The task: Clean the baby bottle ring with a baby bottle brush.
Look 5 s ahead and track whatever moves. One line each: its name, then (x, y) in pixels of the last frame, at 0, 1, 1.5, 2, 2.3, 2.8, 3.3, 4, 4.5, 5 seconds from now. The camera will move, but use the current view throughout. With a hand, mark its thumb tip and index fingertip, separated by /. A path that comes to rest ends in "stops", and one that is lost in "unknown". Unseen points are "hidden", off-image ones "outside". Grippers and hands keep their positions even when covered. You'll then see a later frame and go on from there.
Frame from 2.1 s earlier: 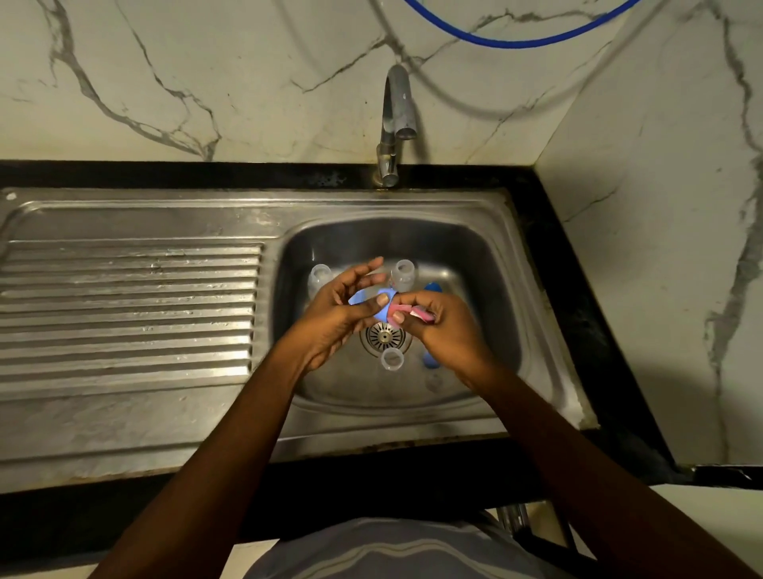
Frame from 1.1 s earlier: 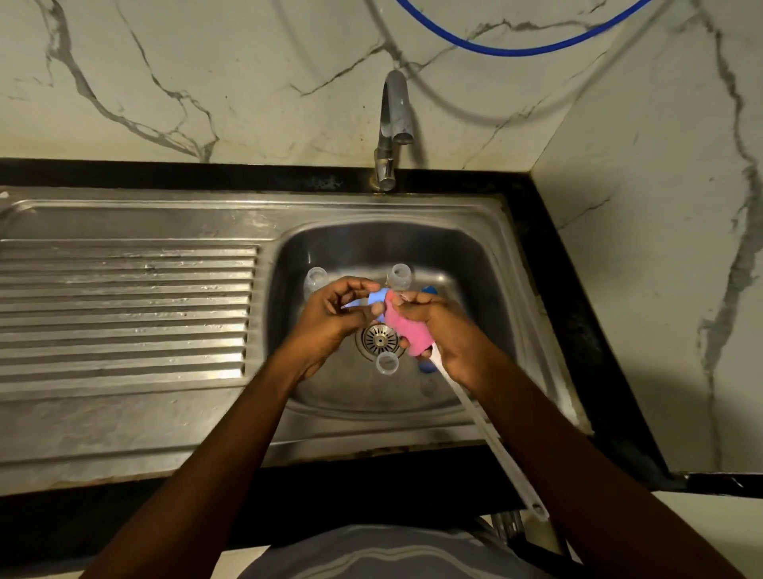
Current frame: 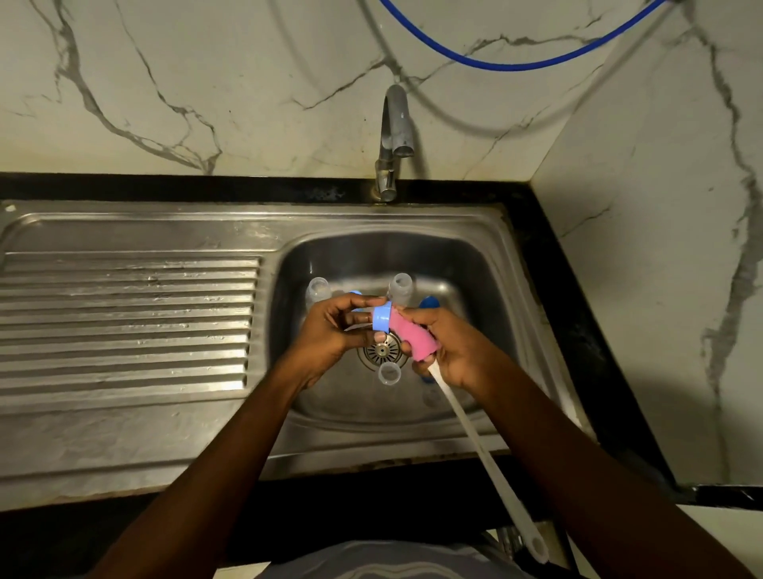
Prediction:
bottle brush with pink sponge and white handle: (418, 340) (413, 317) (409, 312) (415, 330) (429, 317) (493, 340) (425, 332) (415, 307) (419, 277) (393, 289)
light blue bottle screw ring: (381, 316) (385, 303) (377, 309) (382, 296) (392, 289) (385, 303) (388, 302) (386, 308) (389, 317) (393, 320)
left hand: (380, 336)/(382, 303) (386, 308)/(389, 289) (378, 301)/(383, 278) (382, 298)/(386, 281) (390, 305)/(392, 274) (383, 303)/(394, 291) (388, 312)/(392, 283) (378, 308)/(390, 292) (385, 311)/(391, 309) (391, 317)/(373, 291)
right hand: (394, 313)/(387, 323) (397, 308)/(391, 314) (385, 313)/(379, 312) (398, 294)/(390, 296) (412, 289)/(399, 300) (403, 315)/(392, 310) (409, 302)/(393, 306) (400, 295)/(394, 292) (409, 278)/(416, 286) (399, 296)/(398, 292)

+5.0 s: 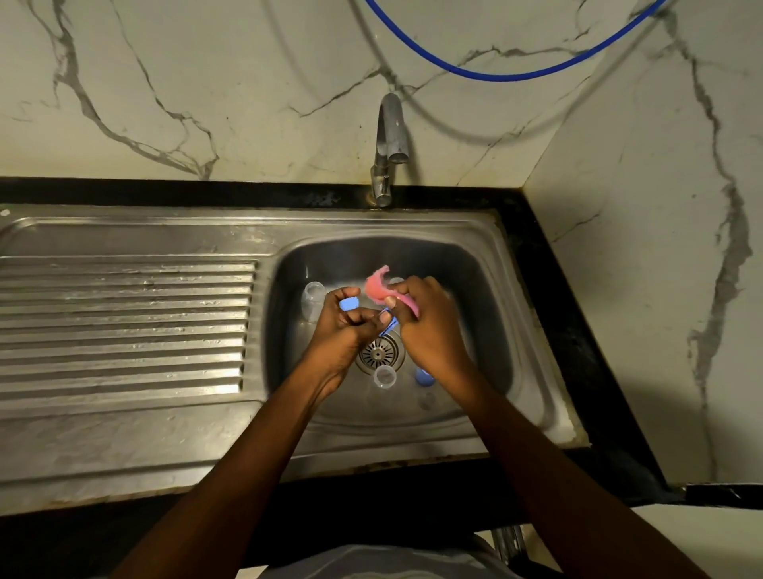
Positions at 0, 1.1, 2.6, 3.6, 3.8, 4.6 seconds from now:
bottle brush with pink sponge and white handle: (389, 293) (400, 301) (399, 303) (408, 300) stops
light blue bottle screw ring: (389, 324) (385, 321) (386, 319) (391, 315) (384, 317) (383, 309)
left hand: (386, 320)/(368, 295) (383, 313)/(386, 308) (386, 321)/(386, 308) (382, 317)/(379, 291) (385, 298)/(386, 292) (378, 313)/(381, 297)
right hand: (394, 299)/(393, 296) (395, 297)/(397, 294) (393, 299)/(393, 300) (401, 291)/(403, 309) (395, 298)/(397, 295) (404, 299)/(410, 293)

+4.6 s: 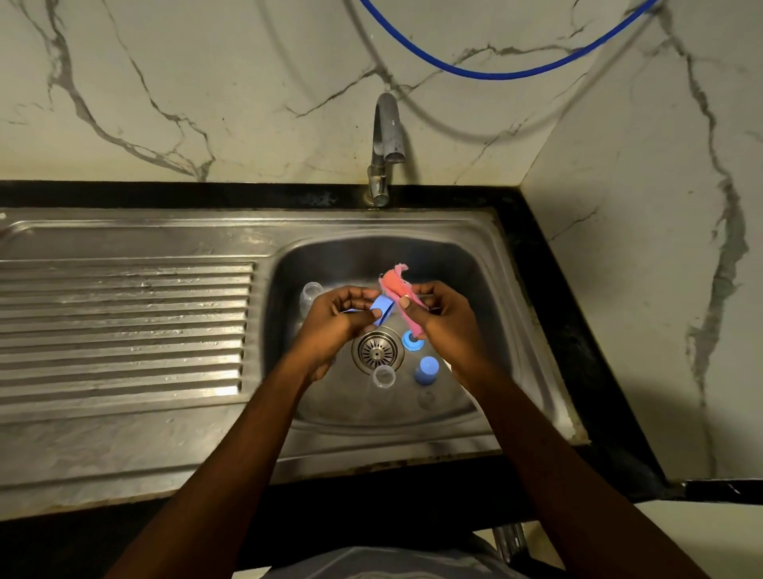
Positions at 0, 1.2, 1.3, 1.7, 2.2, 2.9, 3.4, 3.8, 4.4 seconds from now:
bottle brush with pink sponge and white handle: (403, 296) (395, 284) (400, 284) (405, 305) (405, 286) (385, 280) (406, 283) (405, 293) (385, 304)
left hand: (376, 313)/(379, 297) (389, 303)/(380, 294) (383, 300)/(375, 293) (370, 304)/(376, 303) (393, 316)/(395, 300) (385, 305)/(391, 304) (375, 304)/(388, 294) (379, 308)/(394, 313) (373, 302)/(389, 301)
right hand: (402, 299)/(408, 293) (401, 291)/(401, 293) (400, 290)/(403, 295) (400, 289)/(402, 297) (404, 285)/(410, 285) (391, 290)/(396, 291) (404, 295)/(407, 282) (408, 300)/(405, 281) (398, 316)/(387, 304)

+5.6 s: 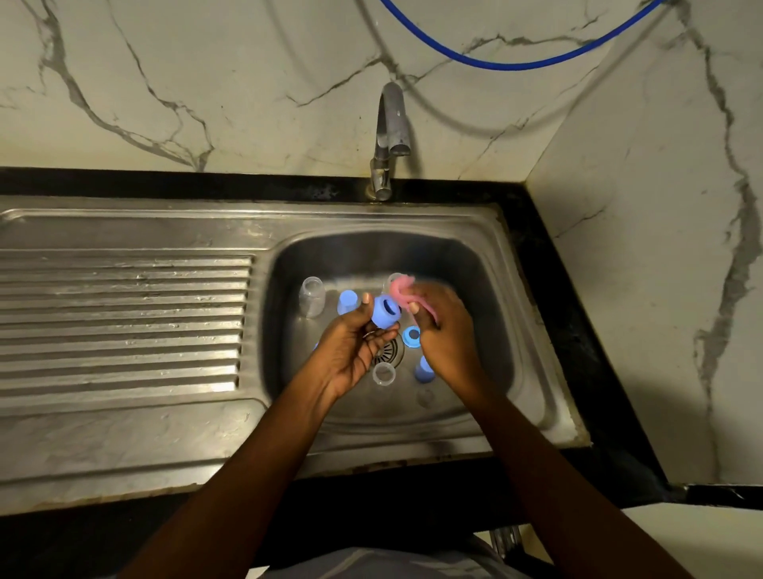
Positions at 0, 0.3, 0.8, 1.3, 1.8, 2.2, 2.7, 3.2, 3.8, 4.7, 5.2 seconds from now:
bottle brush with pink sponge and white handle: (407, 294) (387, 298) (400, 316) (408, 350) (408, 347) (414, 344) (410, 324) (412, 309) (372, 344) (391, 346) (379, 345)
light blue bottle screw ring: (386, 312) (373, 314) (353, 327) (345, 358) (360, 378) (363, 381) (355, 383) stops
light blue bottle cap: (347, 301) (347, 301) (347, 301) (347, 301) (347, 301) (347, 301) (347, 301) (373, 292) (351, 322) (354, 334) (352, 332)
left hand: (372, 295)/(391, 303) (356, 298)/(378, 302) (360, 332)/(352, 314) (360, 375)/(356, 355) (358, 378)/(348, 381) (357, 388)/(352, 376) (353, 305)/(357, 279) (361, 280)/(359, 289) (338, 303)/(346, 320) (337, 312)/(355, 332) (336, 302)/(349, 323)
right hand: (418, 304)/(403, 287) (398, 312)/(382, 296) (398, 311)/(390, 306) (400, 331)/(400, 338) (403, 336)/(405, 342) (415, 328)/(409, 335) (405, 312)/(404, 319) (408, 297)/(405, 300) (369, 347)/(356, 329) (385, 358)/(380, 315) (371, 364)/(374, 329)

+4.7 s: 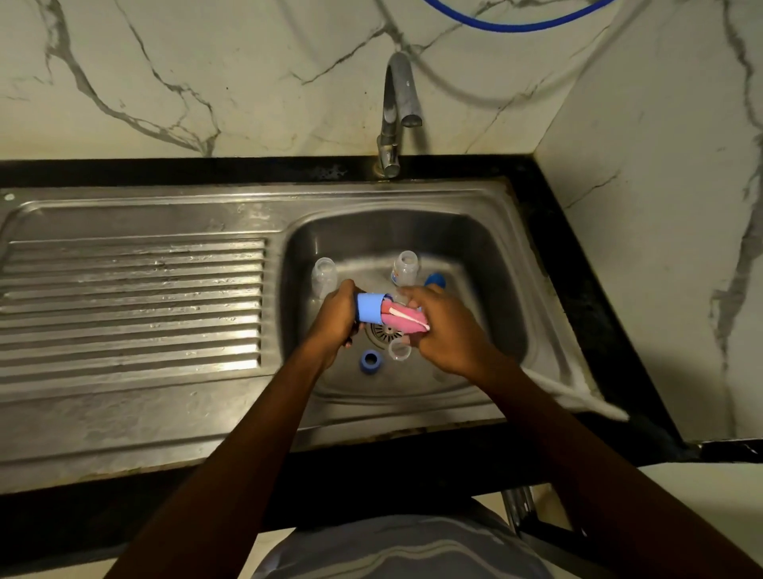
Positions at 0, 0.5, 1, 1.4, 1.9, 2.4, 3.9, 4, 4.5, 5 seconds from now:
bottle brush with pink sponge and white handle: (408, 319) (396, 318) (394, 321) (390, 307) (380, 314) (395, 306) (387, 308) (392, 313) (386, 326) (399, 309)
light blue bottle cap: (371, 308) (369, 306) (374, 312) (367, 292) (365, 300) (375, 293) (376, 287) (375, 289) (372, 300) (376, 289)
left hand: (352, 289)/(371, 308) (351, 279)/(365, 299) (350, 282)/(371, 301) (351, 267)/(372, 296) (351, 275)/(362, 293) (360, 273)/(376, 292) (359, 265)/(371, 266) (361, 266)/(371, 267) (360, 255)/(374, 282) (362, 263)/(384, 280)
right hand: (403, 330)/(396, 289) (389, 336)/(391, 303) (399, 333)/(394, 321) (388, 311)/(383, 305) (383, 314)/(381, 306) (393, 311)/(393, 307) (388, 307)/(389, 308) (390, 309)/(384, 315) (385, 329)/(377, 331) (407, 319)/(396, 303)

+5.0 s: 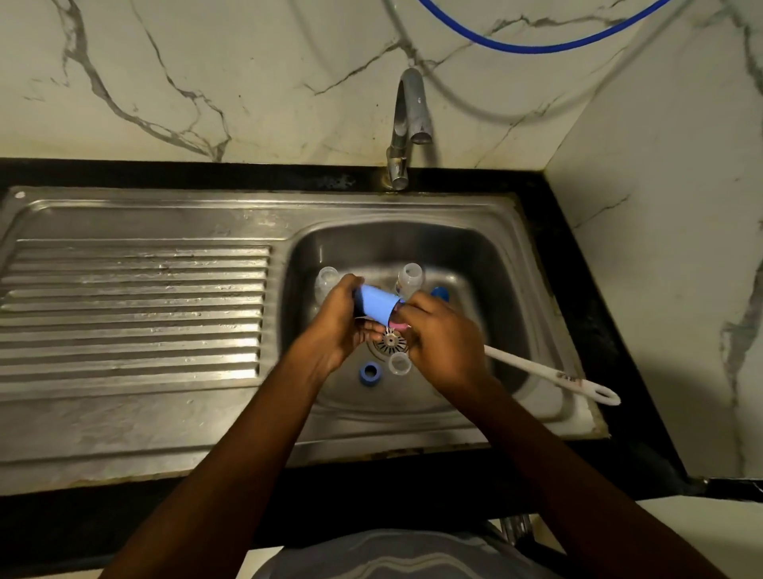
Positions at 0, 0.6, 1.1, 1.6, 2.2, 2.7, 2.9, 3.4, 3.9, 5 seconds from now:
bottle brush with pink sponge and white handle: (401, 326) (394, 327) (390, 334) (395, 330) (386, 333) (387, 326) (385, 313) (380, 329) (388, 323) (403, 308)
light blue bottle cap: (378, 304) (374, 306) (379, 308) (383, 302) (372, 302) (370, 300) (368, 292) (372, 308) (376, 305) (353, 298)
left hand: (366, 277)/(387, 295) (358, 283)/(376, 282) (374, 282)/(387, 286) (372, 280)/(386, 283) (352, 275)/(378, 276) (356, 267)/(384, 285) (352, 259)/(378, 275) (367, 273)/(376, 286) (366, 272)/(384, 294) (353, 256)/(362, 279)
right hand: (408, 336)/(397, 319) (391, 322)/(384, 330) (392, 325)/(388, 328) (394, 322)/(388, 331) (385, 320)/(376, 326) (383, 319)/(375, 326) (387, 316)/(383, 308) (392, 343)/(382, 328) (398, 330)/(393, 320) (411, 304)/(405, 304)

